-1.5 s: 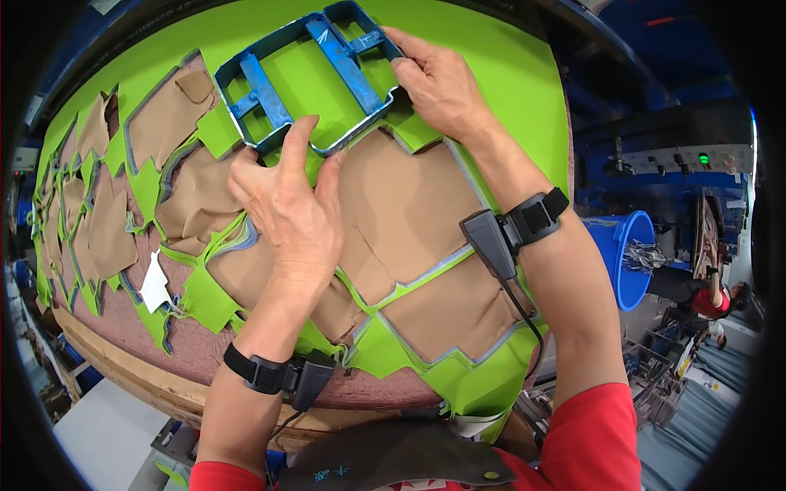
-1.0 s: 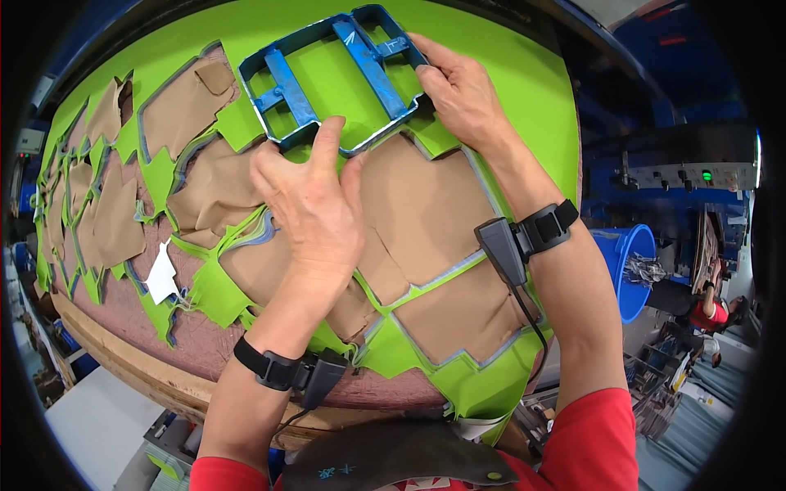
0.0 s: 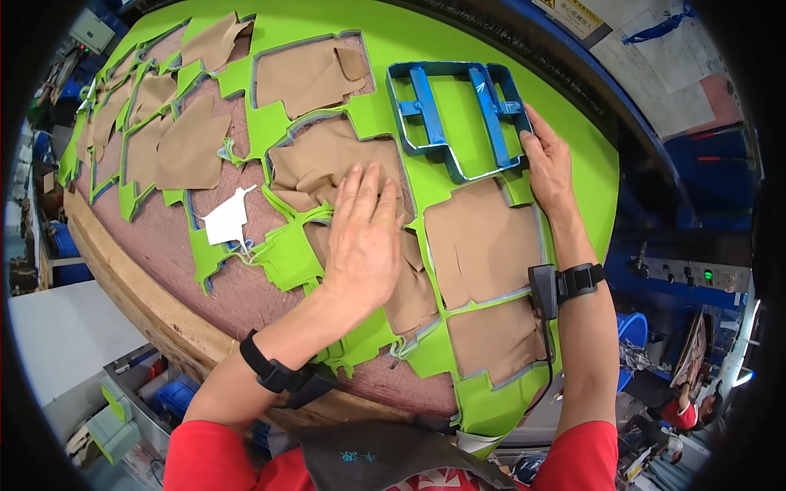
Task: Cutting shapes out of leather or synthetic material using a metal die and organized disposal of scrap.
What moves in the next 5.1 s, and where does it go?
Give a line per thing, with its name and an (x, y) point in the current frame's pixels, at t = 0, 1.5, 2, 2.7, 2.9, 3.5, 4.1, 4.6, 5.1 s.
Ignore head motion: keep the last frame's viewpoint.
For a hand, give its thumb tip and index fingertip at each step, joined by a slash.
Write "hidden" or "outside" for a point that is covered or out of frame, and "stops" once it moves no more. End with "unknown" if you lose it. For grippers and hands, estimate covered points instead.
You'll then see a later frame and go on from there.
blue metal cutting die: (459, 119) (510, 129) (508, 126) (502, 123) (481, 117) (467, 122) stops
left hand: (393, 218)/(387, 183) (439, 177)/(418, 131) (433, 174)/(410, 125) (447, 164)/(426, 116) (434, 157)/(417, 110) (360, 120)/(356, 93) (123, 42)/(121, 37) (100, 23)/(93, 28) (127, 100)/(142, 106)
right hand: (526, 133)/(522, 106) (518, 129)/(509, 96) (513, 125)/(503, 95) (563, 249)/(567, 226) (542, 327)/(547, 304) (338, 396)/(339, 378) (355, 336)/(372, 296) (398, 83)/outside (415, 271)/(418, 259)

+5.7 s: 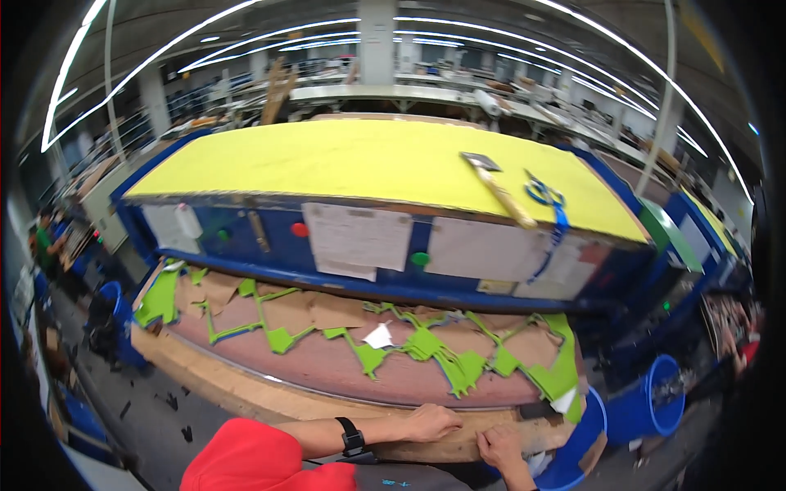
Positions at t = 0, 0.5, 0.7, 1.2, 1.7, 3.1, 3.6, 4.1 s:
wooden-handled metal hammer: (496, 188) (496, 188) (496, 188) (496, 188) (496, 188) (500, 223) (536, 275) (506, 334)
left hand: (457, 430)/(459, 426) (458, 436)/(457, 432) (451, 430)/(448, 426) (421, 432)/(412, 429) (398, 272)/(387, 271) (423, 297)/(426, 283) (428, 288)/(430, 284) (429, 285)/(433, 281)
right hand: (481, 435)/(488, 439) (466, 430)/(475, 431) (461, 428)/(469, 428) (516, 433)/(516, 427) (670, 368)/(673, 362) (494, 274)/(493, 269) (546, 325)/(543, 323) (521, 378)/(529, 377)

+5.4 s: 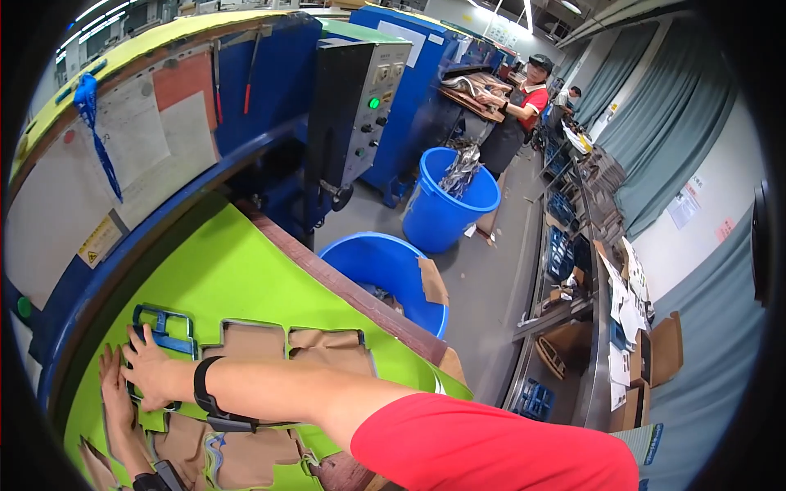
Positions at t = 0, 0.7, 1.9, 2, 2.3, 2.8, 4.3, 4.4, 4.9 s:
blue metal cutting die: (163, 344) (156, 337) (490, 323) (488, 330) (453, 362) (415, 410) (417, 403) (417, 401) (400, 419)
stack of green cut pieces with white underside: hidden hidden (443, 348) (443, 356) (414, 373) (388, 415) (370, 409) (362, 411) (333, 441)
brown paper cutout: hidden hidden (169, 349) (168, 351) (131, 391) (208, 473) stops
left hand: (121, 369)/(118, 349) (136, 370)/(120, 339) (204, 356)/(192, 347) (198, 357)/(190, 352) (121, 410)/(114, 401) (446, 429)/(383, 395) (374, 388)/(372, 380) (365, 394)/(367, 386) (312, 433)/(321, 421)
right hand: (150, 411)/(126, 368) (154, 398)/(119, 358) (502, 277)/(427, 273) (497, 286)/(423, 283) (440, 294)/(402, 322) (382, 332)/(355, 363) (394, 394)/(382, 395) (393, 402)/(380, 400) (374, 454)/(373, 444)

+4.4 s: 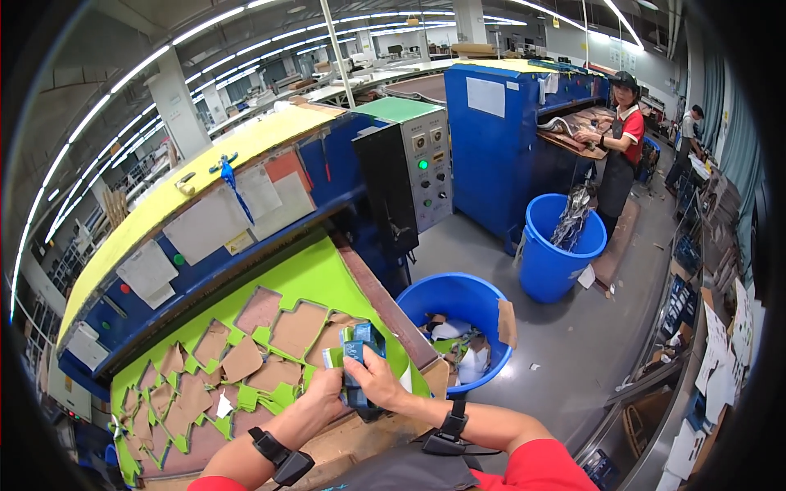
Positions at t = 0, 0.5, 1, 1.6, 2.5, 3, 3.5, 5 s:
blue metal cutting die: (362, 366) (344, 370) (327, 334) (321, 324) (325, 379) (337, 362) stops
stack of green cut pieces with white underside: (336, 363) (314, 377) (299, 344) (287, 334) (241, 348) (309, 362) (363, 377) outside
left hand: (351, 359)/(357, 357) (317, 379)/(326, 373) (300, 330)/(313, 336) (267, 315)/(260, 335) (231, 334)/(212, 335) (310, 347)/(297, 339) (316, 389)/(344, 367) (485, 478)/(498, 473)
right hand: (348, 359)/(350, 361) (315, 380)/(325, 381) (302, 351)/(313, 354) (293, 338)/(305, 344) (300, 358)/(308, 346) (328, 357)/(326, 333) (380, 354)/(372, 345) outside

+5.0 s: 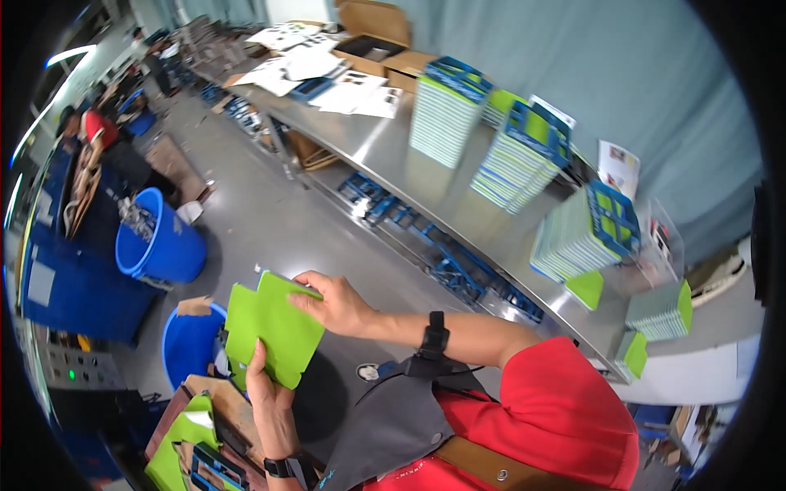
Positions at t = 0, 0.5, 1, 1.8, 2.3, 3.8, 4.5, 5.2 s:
stack of green cut pieces with white underside: (273, 328) (458, 323) (579, 348) (646, 354) (637, 352) (634, 354) (634, 353) hidden
small white scrap: hidden hidden hidden hidden hidden (625, 342) (509, 401) hidden
left hand: (258, 341)/(266, 325) (409, 333)/(411, 324) (546, 338)/(545, 334) (629, 345)/(625, 339) (616, 339)/(610, 338) (618, 349)/(604, 343) (464, 415)/(460, 414) outside
right hand: (293, 297)/(296, 286) (458, 309)/(458, 308) (582, 350)/(578, 353) (644, 361)/(636, 364) (634, 359)/(627, 368) (664, 333)/(662, 330) (605, 386)/(605, 375) (476, 346)/(471, 342)

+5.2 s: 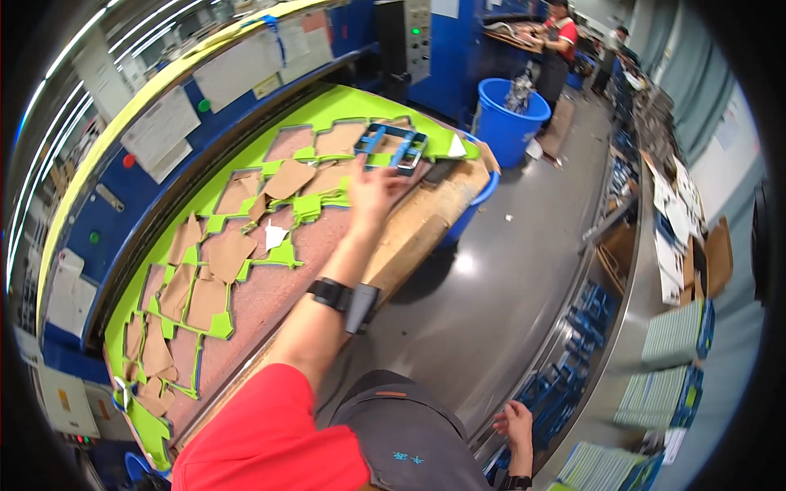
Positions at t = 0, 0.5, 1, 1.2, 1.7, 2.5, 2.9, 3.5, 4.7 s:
blue metal cutting die: (391, 149) (391, 149) (391, 149) (391, 149) (389, 148) (383, 166) (384, 158) (362, 105) (333, 112)
left hand: (387, 165)/(368, 152) (376, 176)/(362, 158) (392, 225)/(395, 236) (438, 226)/(436, 226) (428, 235)/(424, 231) (363, 201)/(360, 210) (406, 174)/(392, 165) (348, 122)/(350, 117) (334, 136)/(313, 124)
right hand: (509, 405)/(507, 402) (527, 299)/(523, 300) (527, 283)/(523, 289) (534, 253)/(529, 254) (409, 150)/(400, 141) (409, 168)/(402, 165) (414, 158)/(408, 159) (375, 121)/(373, 113) (339, 122)/(343, 118)

